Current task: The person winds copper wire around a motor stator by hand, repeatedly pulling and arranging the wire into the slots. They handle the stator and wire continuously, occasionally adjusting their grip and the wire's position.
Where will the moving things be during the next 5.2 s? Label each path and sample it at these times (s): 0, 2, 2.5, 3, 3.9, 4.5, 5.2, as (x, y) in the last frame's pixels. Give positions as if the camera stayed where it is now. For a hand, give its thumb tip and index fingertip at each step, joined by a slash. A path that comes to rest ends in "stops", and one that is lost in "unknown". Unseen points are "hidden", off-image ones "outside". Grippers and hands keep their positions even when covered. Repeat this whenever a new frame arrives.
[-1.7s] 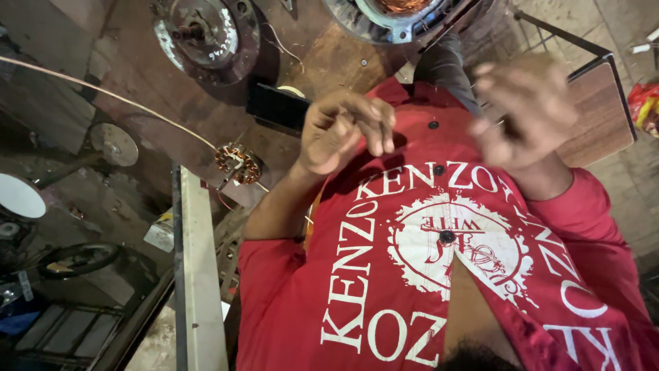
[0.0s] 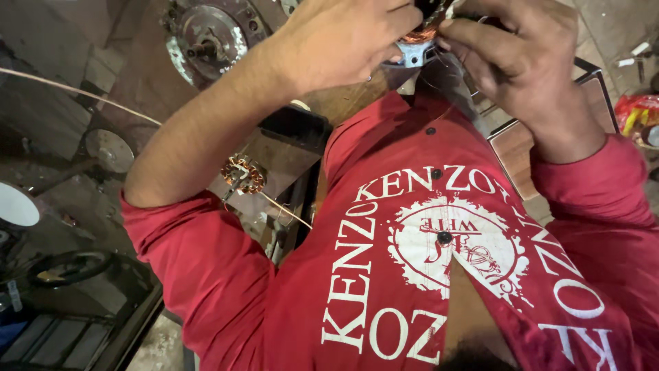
motor stator with copper windings: (414, 29) (396, 57) (391, 65) (388, 61) (431, 19) outside outside
right hand: (453, 42)/(455, 29) (429, 77)/(424, 55) (420, 87)/(418, 54) (419, 70)/(420, 53) outside outside outside

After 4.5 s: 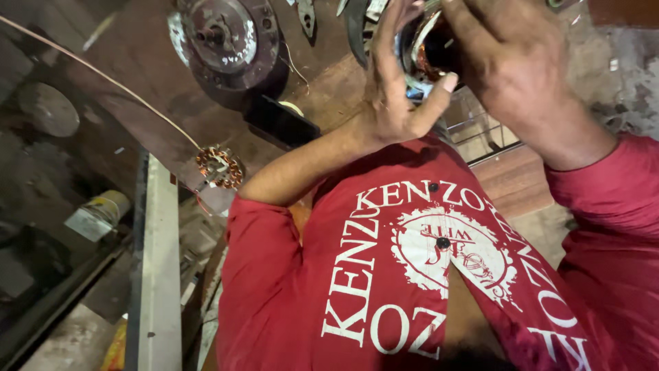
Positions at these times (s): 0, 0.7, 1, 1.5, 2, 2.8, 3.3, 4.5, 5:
motor stator with copper windings: (435, 46) (443, 61) (443, 64) (442, 61) (450, 67) (438, 80) (448, 83) (499, 64) (511, 92)
left hand: (450, 75)/(394, 4) (462, 92)/(404, 21) (460, 92)/(405, 20) (457, 99)/(413, 23) (461, 101)/(423, 28) (464, 106)/(394, 41) (471, 109)/(405, 39) (477, 122)/(486, 51) (479, 109)/(493, 98)
right hand: (478, 39)/outside (482, 52)/(470, 37) (483, 63)/(472, 40) (480, 49)/(463, 25) (487, 58)/(477, 23) (458, 69)/(441, 44) (470, 67)/(435, 44) (536, 121)/(533, 66) (522, 115)/(534, 99)

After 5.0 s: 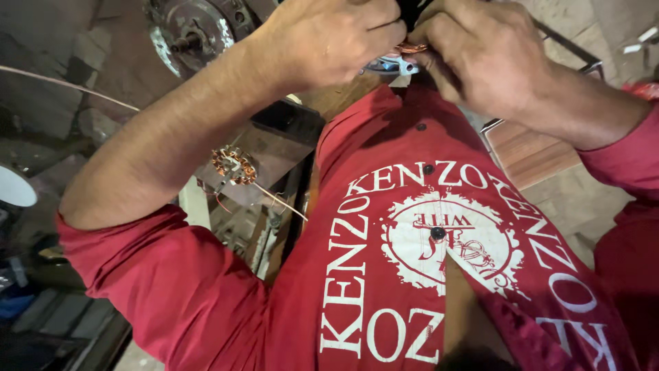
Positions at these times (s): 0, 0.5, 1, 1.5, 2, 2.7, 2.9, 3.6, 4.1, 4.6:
motor stator with copper windings: (404, 31) (408, 14) (391, 8) (391, 14) (398, 7) outside outside outside stops
left hand: (371, 54)/(382, 40) (388, 62)/(389, 48) (418, 74)/(404, 32) (374, 63)/(371, 29) (388, 65)/(388, 28) (328, 20)/outside (340, 12)/outside (387, 109)/(387, 95) (345, 97)/(338, 78) (376, 65)/(394, 24)
right hand: (411, 57)/(415, 37) (415, 61)/(420, 46) (464, 51)/(429, 22) (418, 44)/(402, 14) (432, 45)/(402, 27) outside outside outside (471, 6)/outside (399, 105)/(391, 90)

